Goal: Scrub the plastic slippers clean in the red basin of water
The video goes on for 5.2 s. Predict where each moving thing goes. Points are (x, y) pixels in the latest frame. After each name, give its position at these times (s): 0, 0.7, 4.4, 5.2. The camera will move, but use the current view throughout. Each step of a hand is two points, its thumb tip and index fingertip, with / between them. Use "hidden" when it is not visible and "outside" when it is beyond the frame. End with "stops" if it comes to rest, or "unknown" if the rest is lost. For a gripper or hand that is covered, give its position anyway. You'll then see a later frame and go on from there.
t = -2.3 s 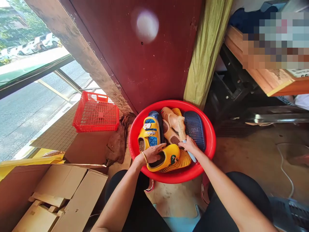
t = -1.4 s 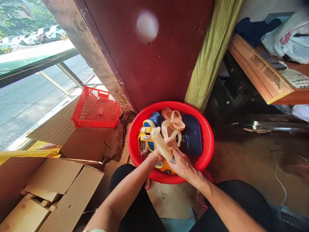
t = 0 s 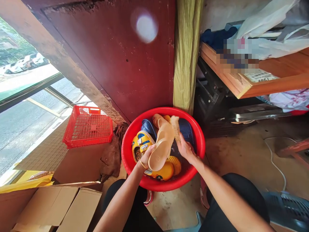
scrub brush with light blue handle: (178, 132) (170, 154) (181, 133) (186, 138)
beige plastic sandal: (162, 147) (162, 132) (161, 144) (136, 140)
dark blue slide slipper: (186, 133) (186, 133) (186, 133) (178, 151)
left hand: (155, 145)/(163, 148) (156, 137)/(159, 134) (155, 145)/(159, 148) (147, 149)/(141, 139)
right hand: (179, 142)/(179, 133) (174, 157)/(170, 150) (183, 141)/(183, 134) (175, 145)/(189, 135)

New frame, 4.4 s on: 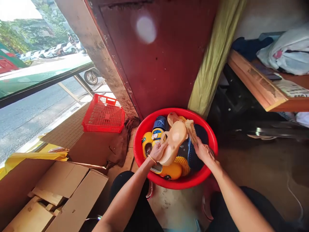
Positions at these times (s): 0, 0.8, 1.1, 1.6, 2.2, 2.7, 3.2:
scrub brush with light blue handle: (193, 135) (197, 141) (199, 141) (203, 135) (183, 136) (181, 149) (175, 151)
beige plastic sandal: (173, 142) (148, 134) (152, 135) stops
dark blue slide slipper: (197, 147) (192, 151) (194, 150) (195, 135) (172, 132) (174, 129) hidden
left hand: (168, 142)/(170, 145) (158, 144)/(153, 134) (160, 148)/(158, 138) (174, 142)/(174, 138) (169, 141)/(167, 136) (170, 143)/(169, 134) unknown
right hand: (194, 144)/(195, 137) (186, 146)/(200, 139) (188, 144)/(202, 139) (197, 137)/(193, 133) (185, 147)/(182, 137) (183, 156)/(180, 147) (180, 165)/(174, 152)

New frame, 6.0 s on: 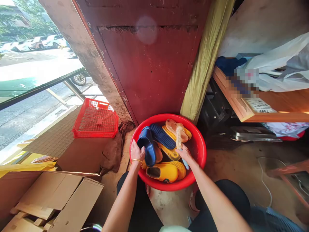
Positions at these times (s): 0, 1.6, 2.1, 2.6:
scrub brush with light blue handle: (180, 142) (185, 140) (174, 140) (170, 136)
beige plastic sandal: (176, 130) (178, 144) (163, 148) (164, 151)
left hand: (142, 147)/(135, 137) (166, 146)/(168, 147) (167, 146)/(163, 140) (167, 150)/(167, 143)
right hand: (177, 151)/(176, 145) (178, 144)/(179, 143) (173, 151)/(175, 143) (180, 146)/(174, 138)

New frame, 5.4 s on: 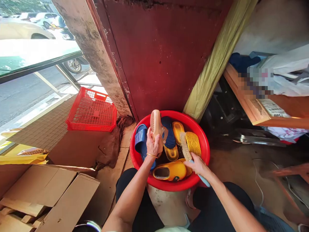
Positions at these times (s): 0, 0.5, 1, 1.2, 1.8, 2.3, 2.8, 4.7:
scrub brush with light blue handle: (188, 155) (188, 139) (194, 135) (198, 136) (169, 152) (176, 134) (184, 141) (191, 144)
beige plastic sandal: (156, 127) (159, 133) (158, 135) (159, 133) (155, 136) stops
yellow and blue child's slipper: (178, 132) (178, 132) (181, 132) (182, 134) (177, 140) (172, 145) (168, 140) (156, 137)
left hand: (158, 135)/(151, 128) (159, 136)/(157, 132) (161, 138)/(155, 133) (162, 138)/(158, 130) unknown
right hand: (185, 162)/(185, 154) (181, 141)/(184, 141) (184, 137)/(187, 140) (187, 139)/(190, 143) (170, 161)/(169, 150) (181, 144)/(180, 135) (185, 147)/(181, 140) (190, 149)/(193, 145)

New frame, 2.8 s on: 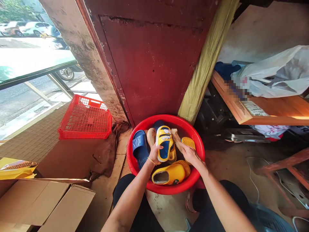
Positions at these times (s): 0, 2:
scrub brush with light blue handle: (180, 143) (188, 146)
yellow and blue child's slipper: (164, 143) (152, 140)
left hand: (164, 146)/(167, 141) (155, 160)/(158, 154)
right hand: (182, 149)/(178, 142) (187, 151)/(190, 147)

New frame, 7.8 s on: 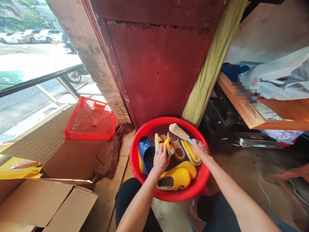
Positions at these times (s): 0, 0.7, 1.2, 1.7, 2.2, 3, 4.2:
scrub brush with light blue handle: (182, 135) (191, 126) (188, 138) (188, 140) (197, 135) (201, 139) (167, 140)
left hand: (169, 155)/(167, 145) (170, 157)/(169, 146) (175, 163)/(177, 150) (171, 161)/(173, 150) (172, 159)/(174, 150) (173, 159)/(174, 150) (173, 150)/(168, 139)
right hand: (195, 146)/(192, 143) (185, 141)/(185, 139) (191, 151)/(193, 148) (192, 153)/(195, 153) (195, 149)/(197, 152) (194, 150)/(195, 153) (181, 159)/(175, 149)

